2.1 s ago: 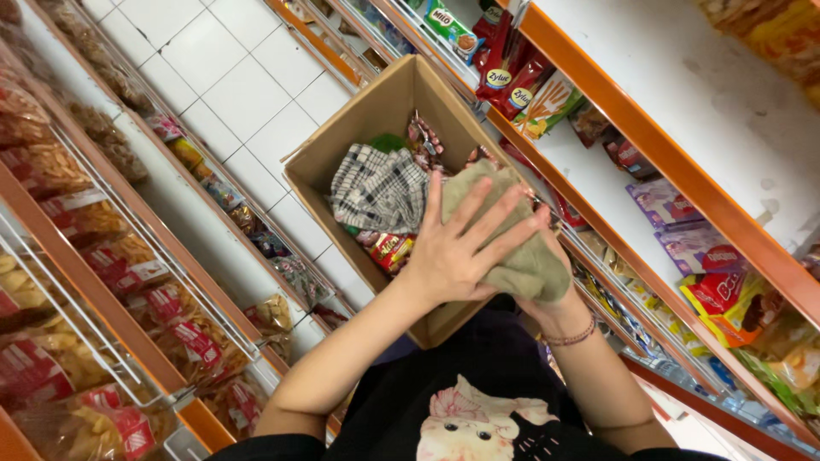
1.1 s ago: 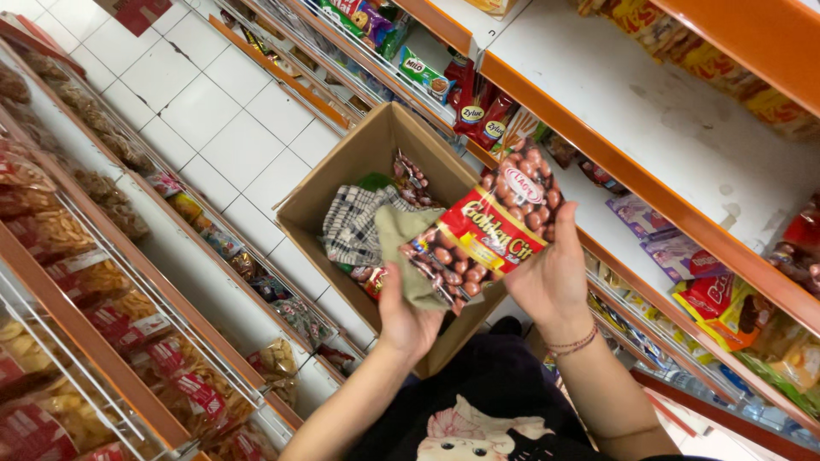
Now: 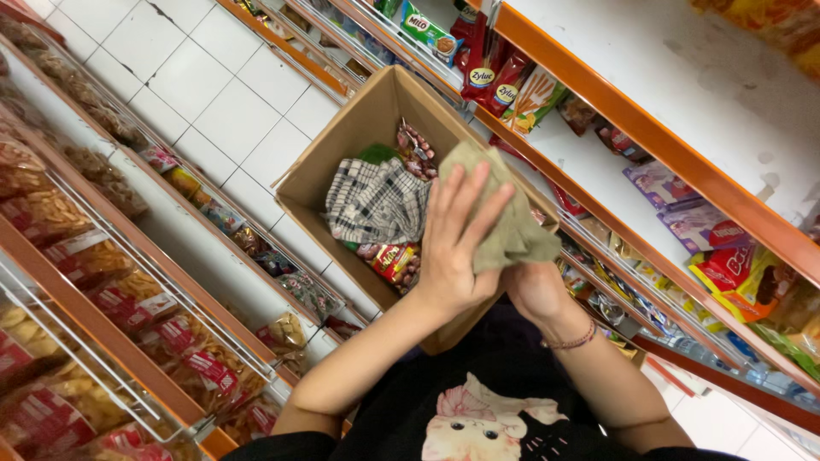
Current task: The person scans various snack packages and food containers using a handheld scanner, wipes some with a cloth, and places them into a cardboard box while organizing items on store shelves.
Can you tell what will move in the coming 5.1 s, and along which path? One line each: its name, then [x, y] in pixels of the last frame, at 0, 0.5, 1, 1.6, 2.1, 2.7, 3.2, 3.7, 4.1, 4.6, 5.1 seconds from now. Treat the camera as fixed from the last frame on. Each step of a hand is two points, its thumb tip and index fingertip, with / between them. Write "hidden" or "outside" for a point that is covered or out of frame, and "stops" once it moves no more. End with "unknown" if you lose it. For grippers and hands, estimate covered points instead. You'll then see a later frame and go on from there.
olive green cloth: [500, 215] [485, 256] [457, 229] [434, 206] stops
black and white checkered cloth: [375, 201] [375, 201] [375, 201] [372, 193] [375, 178] [381, 201] [393, 256] [420, 226] [433, 207] [414, 177] [423, 144]
Golden City chocolate balls packet: [532, 211] [558, 207] [551, 212] [507, 220] [464, 203] [466, 213] [492, 185] [482, 183] [476, 200] [508, 200] [483, 241]
left hand: [509, 251]/[503, 189] [468, 270]/[505, 251] [478, 219]/[486, 208] [384, 216]/[394, 208] [463, 240]/[433, 178] [457, 248]/[448, 217] [381, 237]/[378, 212] [458, 268]/[461, 254] [452, 235]/[473, 221] [439, 220]/[442, 166] [452, 182]/[443, 139]
right hand: [523, 222]/[487, 200] [626, 183]/[585, 158] [602, 194]/[571, 177] [540, 204]/[517, 192] [474, 202]/[443, 189] [470, 201]/[434, 194] [520, 183]/[501, 151] [505, 193]/[489, 159] [499, 211]/[458, 195] [548, 201]/[491, 219] [514, 230]/[474, 224]

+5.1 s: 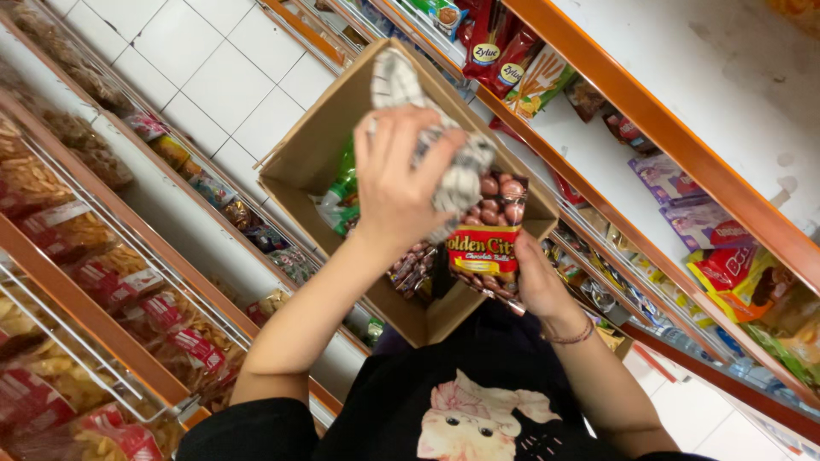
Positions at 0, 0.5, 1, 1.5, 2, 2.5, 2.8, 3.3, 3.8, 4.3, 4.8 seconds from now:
black and white checkered cloth: [433, 138] [355, 226] [365, 226] stops
black handheld barcode scanner: [448, 252] [448, 252] [439, 236] [407, 241] [447, 293] [391, 189] [411, 180] [403, 175] stops
Golden City chocolate balls packet: [487, 241] [570, 200] [524, 200] [517, 171] [491, 164] [504, 178] [517, 187] [628, 226] outside outside outside
left hand: [461, 181]/[456, 136] [416, 205]/[410, 177] [450, 257]/[425, 239] [440, 270]/[417, 248] [469, 321]/[453, 296] [390, 221]/[375, 205] [419, 201]/[395, 176] [561, 280]/[562, 217] [774, 368]/[795, 295] outside outside
right hand: [521, 233]/[478, 222] [598, 184]/[525, 181] [544, 193]/[497, 188] [508, 192]/[489, 173] [484, 187]/[476, 165] [489, 200]/[486, 183] [512, 238]/[502, 187] [594, 277]/[637, 221] [762, 369]/outside outside outside

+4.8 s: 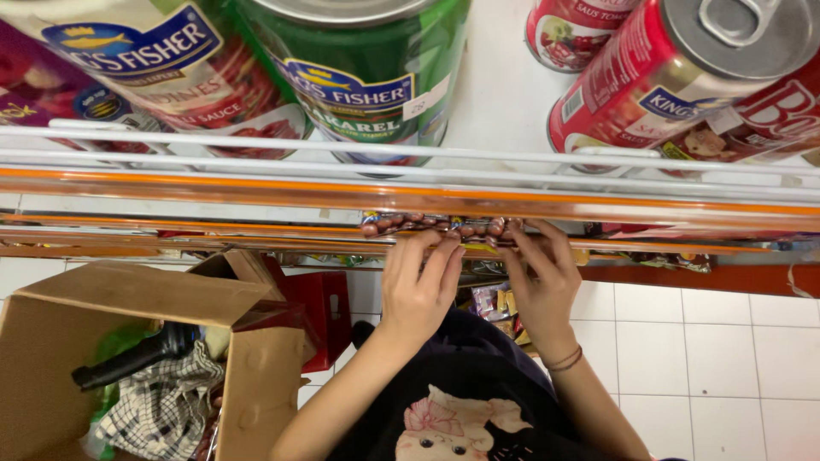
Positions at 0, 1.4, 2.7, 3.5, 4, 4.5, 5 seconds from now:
Golden City chocolate balls packet: [480, 232] [486, 188] [486, 188] [486, 188] [486, 188] [486, 188] hidden
Golden City chocolate balls packet: hidden hidden [210, 429] [192, 373] [314, 325] [455, 244] [487, 221]
left hand: [456, 252]/[454, 237] [154, 389]/[137, 376] [183, 429]/[194, 417] [146, 406]/[111, 389] [267, 312]/[271, 312] [450, 307]/[398, 226] [467, 237]/[460, 207]
right hand: [506, 249]/[512, 224] [273, 325]/[255, 318] [199, 376]/[225, 390] [214, 383]/[196, 342] [315, 341]/[322, 304] [459, 286]/[490, 221] [506, 240]/[523, 199]

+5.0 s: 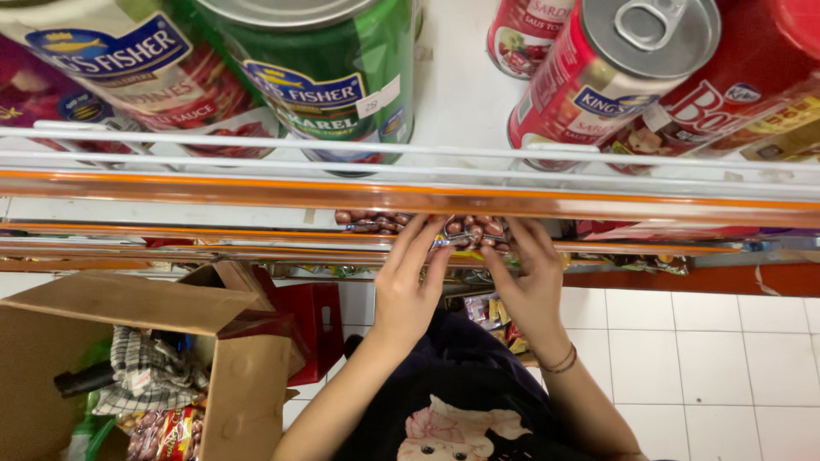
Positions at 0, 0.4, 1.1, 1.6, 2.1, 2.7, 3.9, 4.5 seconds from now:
Golden City chocolate balls packet: [469, 230] [472, 234] [474, 207] stops
Golden City chocolate balls packet: [169, 434] [169, 434] [169, 434] [169, 434] [169, 434] [230, 411] [248, 355] [242, 363]
left hand: [448, 247]/[440, 218] [449, 238]/[441, 219] [322, 311]/[302, 297] [148, 434]/[126, 430] [149, 440]/[146, 437] [210, 400]/[209, 394] [242, 339]/[253, 335] [179, 358]/[168, 331]
right hand: [488, 248]/[504, 209] [489, 237]/[507, 228] [363, 286]/[362, 274] [166, 392]/[145, 392] [106, 433]/[84, 434] [126, 415]/[103, 413] [258, 330]/[249, 320] [272, 334]/[254, 319]

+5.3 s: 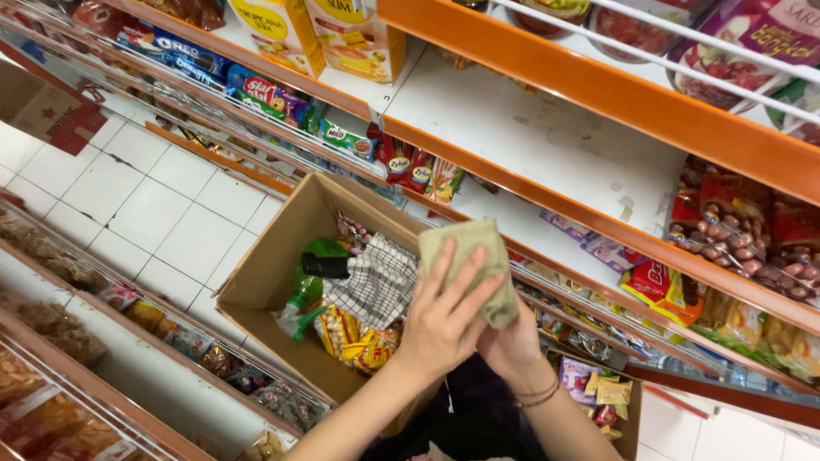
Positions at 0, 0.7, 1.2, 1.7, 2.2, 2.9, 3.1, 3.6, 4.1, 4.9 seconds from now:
olive green cloth: [469, 266] [434, 348] hidden hidden [411, 311] [310, 307] [290, 315] [321, 328] stops
black and white checkered cloth: [375, 282] [375, 282] [375, 282] [375, 282] [375, 282] [375, 282] [375, 282] [383, 278] [414, 273] [397, 308]
Golden City chocolate balls packet: [487, 275] [492, 266] [492, 279] [490, 293] [487, 278] [484, 259] [472, 274] [469, 292] [462, 279] [469, 263]
left hand: [485, 310]/[497, 274] [390, 302]/[405, 289] [454, 349]/[448, 323] [448, 363]/[458, 312] [461, 317]/[456, 266] [360, 330]/[366, 310] [374, 342]/[365, 312] [393, 286]/[407, 282] [447, 317]/[422, 246] [420, 315]/[399, 279]
right hand: [506, 281]/[476, 261] [557, 253]/[517, 225] [506, 268]/[461, 252] [467, 301]/[457, 272] [473, 298]/[446, 280] [536, 248]/[503, 224] [506, 265]/[483, 245] [499, 279]/[485, 261] [465, 277]/[444, 260] [521, 241]/[483, 219]

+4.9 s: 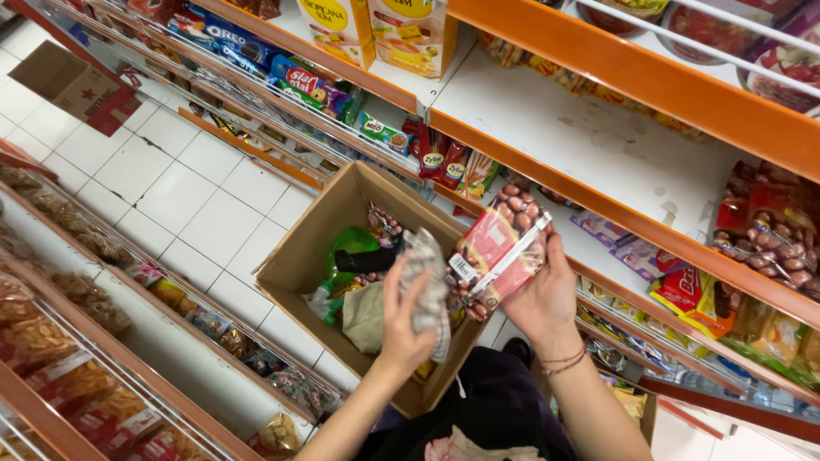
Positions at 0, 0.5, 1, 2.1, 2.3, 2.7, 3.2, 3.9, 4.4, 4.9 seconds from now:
black and white checkered cloth: [427, 292] [441, 281] [444, 272] [399, 268] stops
Golden City chocolate balls packet: [502, 250] [478, 242] [461, 239] [483, 260] [500, 266] [643, 285] outside outside outside outside
left hand: [447, 301]/[427, 263] [466, 306]/[448, 270] [462, 302]/[480, 288] [459, 287]/[452, 254] [490, 301]/[477, 258] [609, 328]/[619, 268] outside outside outside outside
right hand: [555, 230]/[515, 206] [488, 249]/[496, 206] [503, 263]/[459, 244] [484, 287]/[486, 265] [503, 295]/[519, 245] [609, 333]/[655, 276] outside outside outside outside

